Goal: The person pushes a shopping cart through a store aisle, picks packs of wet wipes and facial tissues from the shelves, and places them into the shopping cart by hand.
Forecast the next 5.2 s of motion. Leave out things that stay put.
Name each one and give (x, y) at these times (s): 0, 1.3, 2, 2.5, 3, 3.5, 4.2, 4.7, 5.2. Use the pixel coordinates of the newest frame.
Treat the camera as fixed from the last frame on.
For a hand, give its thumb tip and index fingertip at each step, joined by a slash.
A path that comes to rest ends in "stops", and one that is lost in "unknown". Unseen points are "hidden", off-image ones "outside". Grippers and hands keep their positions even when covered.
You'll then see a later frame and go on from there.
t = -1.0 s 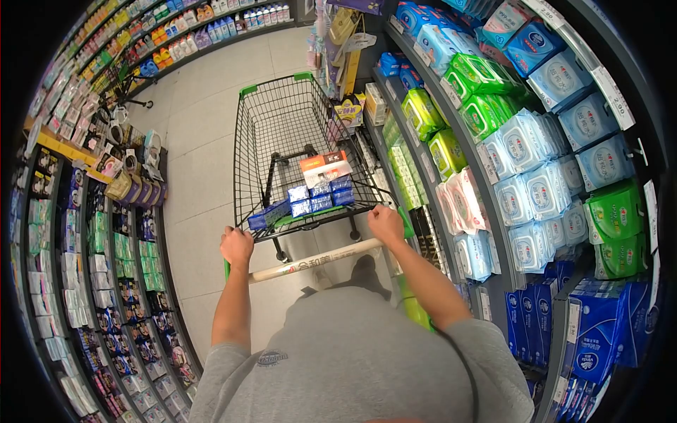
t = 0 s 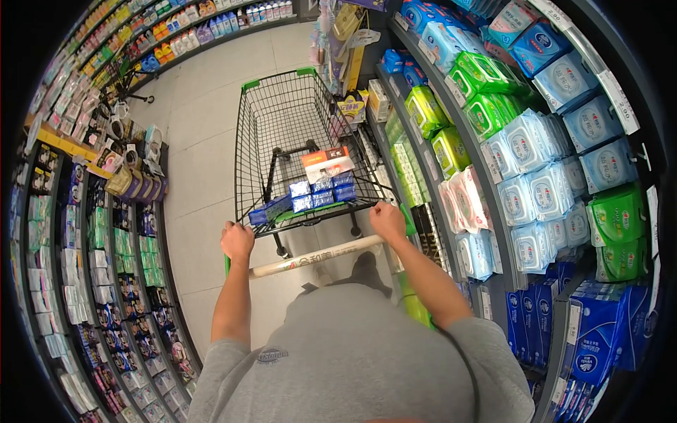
black wire shopping cart with green trim: hidden (300, 155) (297, 153) (287, 170) (287, 172) (278, 171) (295, 173) (301, 162) (298, 159)
green pack of wet wipes: (488, 70) (488, 70) (478, 67) (473, 68) (429, 70) (308, 204) (319, 206) stops

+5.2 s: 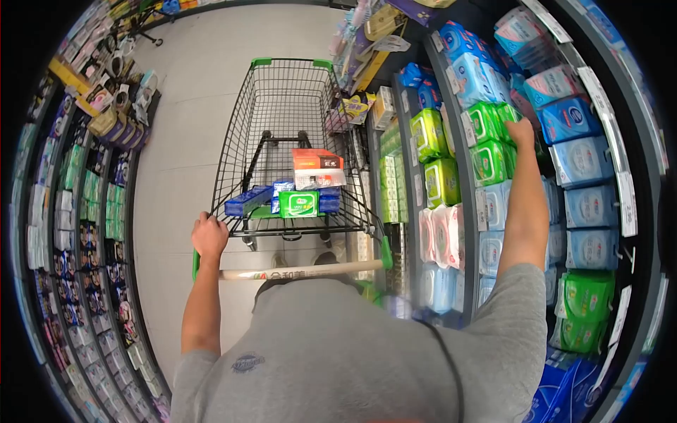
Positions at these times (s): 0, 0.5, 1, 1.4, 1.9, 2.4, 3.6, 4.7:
green pack of wet wipes: (509, 121) (512, 122) (514, 117) (509, 110) (463, 114) (335, 191) (335, 202) (335, 202)
right hand: (508, 122)/(518, 122) (503, 120)/(519, 124) (502, 117)/(522, 116) (503, 116)/(519, 108) (453, 122)/(482, 106) (328, 192)/(348, 184) (370, 230)/(373, 231) (370, 230)/(372, 230)

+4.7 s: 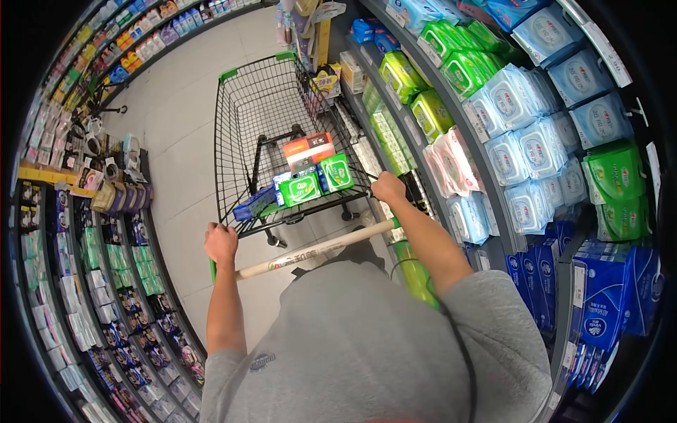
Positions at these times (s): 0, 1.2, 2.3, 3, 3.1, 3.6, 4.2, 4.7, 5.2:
black wire shopping cart with green trim: (280, 145) (276, 148) (278, 148) (276, 148) (276, 149) (276, 148) (275, 149) (276, 149) (270, 158)

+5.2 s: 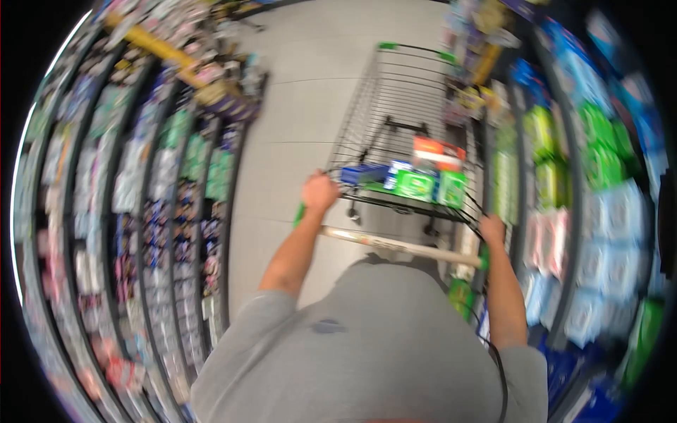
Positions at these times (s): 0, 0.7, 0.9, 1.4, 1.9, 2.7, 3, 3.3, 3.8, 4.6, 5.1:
left hand: (331, 183)/(325, 183) (332, 183)/(328, 183) (330, 184)/(326, 184) (323, 158)/(313, 151) unknown
right hand: (484, 219)/(484, 221) (484, 219)/(486, 219) (484, 219)/(485, 220) (510, 181)/(527, 172) unknown

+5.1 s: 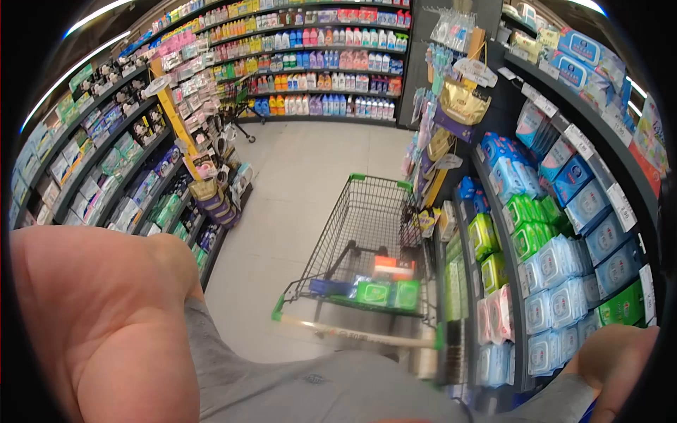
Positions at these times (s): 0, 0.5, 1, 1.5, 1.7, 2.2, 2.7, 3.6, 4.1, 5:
black wire shopping cart with green trim: (367, 254) (367, 254) (370, 255) (373, 259) (374, 264) (374, 279) (375, 299) (369, 310) (367, 317) (374, 354)
left hand: (87, 375)/(55, 303) (327, 230)/(323, 215) (315, 290)/(313, 292) (314, 295)/(311, 298) (313, 301)/(310, 304) (305, 317)/(304, 320) (298, 337)/(296, 342) (295, 350)/(290, 355) (302, 361)/(298, 365) (303, 384)/(299, 384)

